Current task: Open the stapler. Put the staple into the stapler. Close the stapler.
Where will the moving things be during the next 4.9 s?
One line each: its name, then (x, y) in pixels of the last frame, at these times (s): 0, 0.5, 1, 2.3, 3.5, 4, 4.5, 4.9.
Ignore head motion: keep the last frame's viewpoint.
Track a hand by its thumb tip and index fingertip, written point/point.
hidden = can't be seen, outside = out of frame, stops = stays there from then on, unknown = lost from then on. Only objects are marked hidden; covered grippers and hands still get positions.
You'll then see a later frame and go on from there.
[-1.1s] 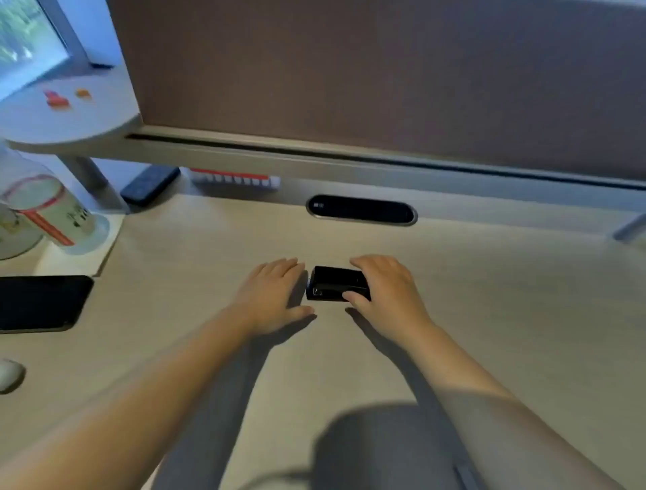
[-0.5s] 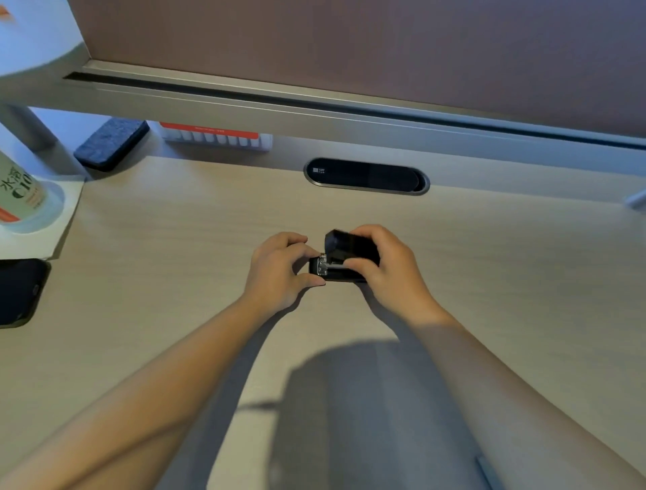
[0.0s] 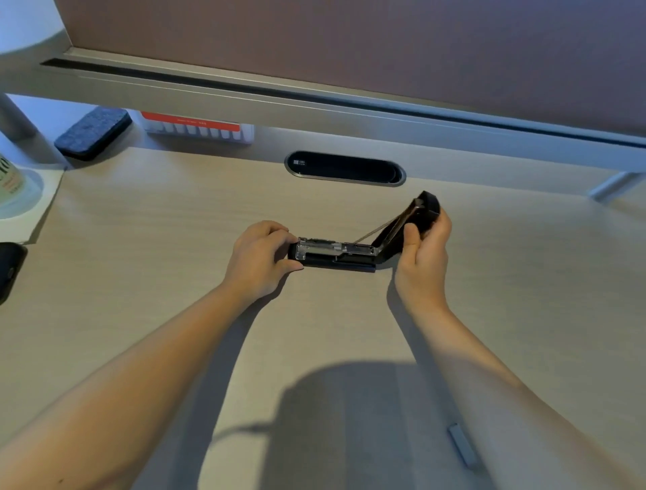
black stapler: (361, 253) (389, 279) (407, 356) (392, 474) (385, 451) (373, 458) (369, 463) (335, 440)
silver strip of staples: (463, 446) (463, 446) (460, 441) (347, 456) (316, 433) hidden hidden hidden
left hand: (300, 263)/(293, 239) (323, 286)/(315, 264) (335, 376)/(321, 343) (319, 487)/(314, 441) (297, 465)/(291, 420) (279, 454)/(275, 410) (298, 455)/(291, 410) (298, 450)/(295, 406)
right hand: (411, 222)/(423, 201) (452, 266)/(447, 278) (440, 462)/(463, 429) (355, 489)/(351, 463) outside/(382, 441) (427, 484)/(464, 427) (395, 471)/(406, 427) (333, 458)/(316, 408)

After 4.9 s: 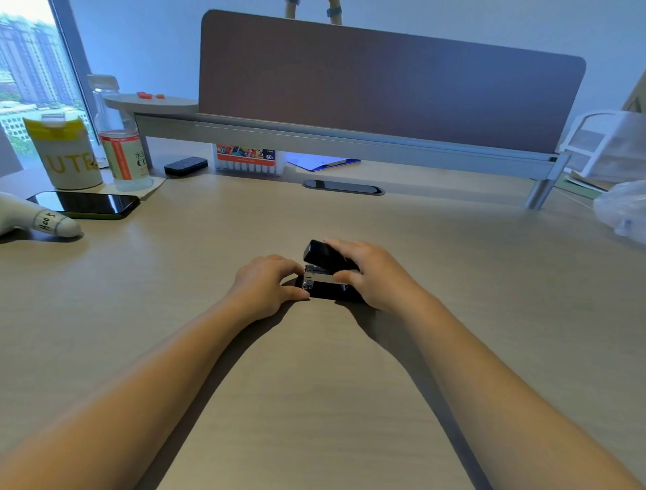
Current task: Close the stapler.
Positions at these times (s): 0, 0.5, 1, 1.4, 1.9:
black stapler: (335, 275) (343, 278) (344, 280) (345, 279) (346, 233)
left hand: (308, 288)/(307, 269) (322, 242)/(312, 255) (321, 253)/(304, 251) (306, 293)/(302, 275) (317, 239)/(312, 228)
right hand: (333, 269)/(321, 232) (353, 296)/(367, 255) (358, 295)/(374, 256) (365, 298)/(375, 280) (362, 244)/(371, 241)

